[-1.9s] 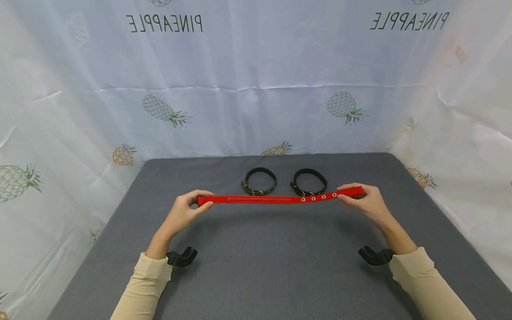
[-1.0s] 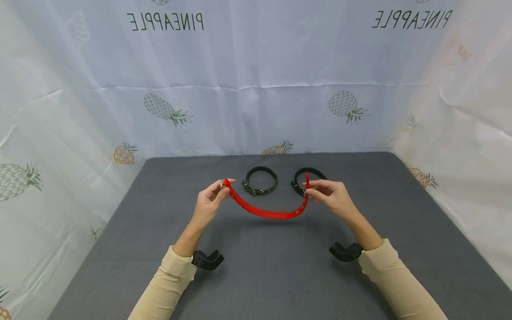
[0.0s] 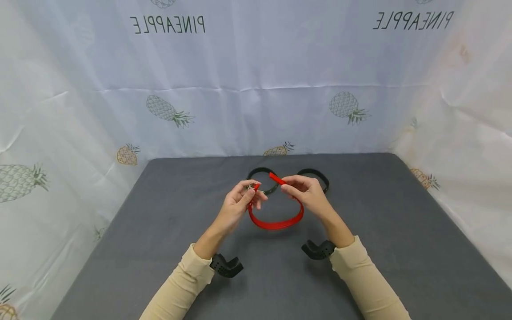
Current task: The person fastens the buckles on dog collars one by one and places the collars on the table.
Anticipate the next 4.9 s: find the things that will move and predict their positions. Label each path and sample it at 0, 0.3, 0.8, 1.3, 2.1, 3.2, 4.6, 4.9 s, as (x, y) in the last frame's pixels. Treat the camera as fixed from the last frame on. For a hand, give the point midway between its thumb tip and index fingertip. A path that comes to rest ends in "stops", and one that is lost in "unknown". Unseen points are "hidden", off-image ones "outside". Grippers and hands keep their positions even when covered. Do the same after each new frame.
red dog collar: (275, 204) (276, 199) (272, 195) (269, 196) (271, 197) (272, 203) stops
left hand: (258, 188) (259, 181) (255, 183) (258, 188) (262, 189) (267, 196) stops
right hand: (281, 187) (280, 181) (280, 183) (275, 189) (276, 190) (272, 195) (270, 194) (267, 194)

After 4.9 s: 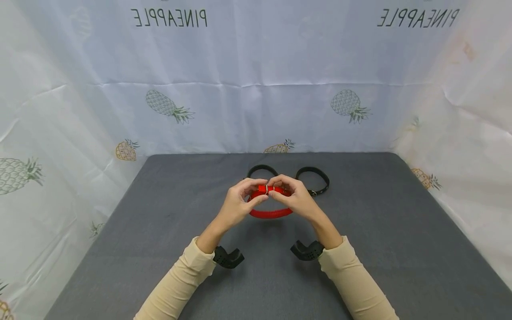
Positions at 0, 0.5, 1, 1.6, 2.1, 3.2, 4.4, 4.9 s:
left hand: (268, 192) (261, 186) (261, 185) (261, 186) (256, 182) (242, 172) (261, 187) (262, 190)

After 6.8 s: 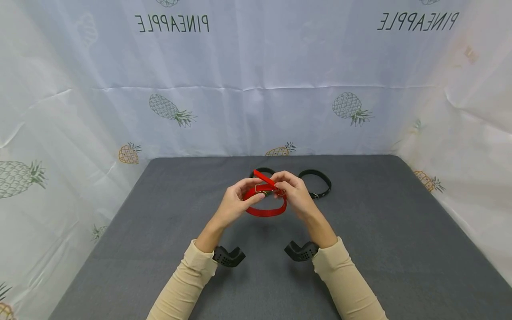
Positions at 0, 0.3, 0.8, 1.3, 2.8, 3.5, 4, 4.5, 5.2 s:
red dog collar: (265, 199) (265, 198) (263, 197) (261, 198) (262, 201) (266, 204) (268, 210) stops
right hand: (274, 182) (275, 182) (270, 183) (272, 188) (267, 188) (273, 197) (273, 194) (277, 196) (278, 198)

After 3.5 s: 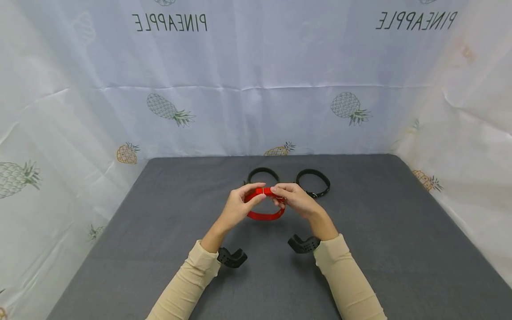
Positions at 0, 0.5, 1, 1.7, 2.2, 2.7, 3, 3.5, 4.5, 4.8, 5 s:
red dog collar: (265, 204) (266, 210) (265, 207) (268, 209) (269, 201) (269, 191) (263, 187) (260, 186) (237, 179) (233, 180) (229, 181)
left hand: (266, 193) (264, 194) (256, 189) (261, 194) (264, 196) (268, 204) (262, 203) (258, 200) (216, 216) (215, 224) (216, 226)
right hand: (271, 197) (272, 194) (276, 196) (277, 197) (276, 200) (272, 203) (266, 203) (263, 199) (234, 191) (228, 191) (225, 192)

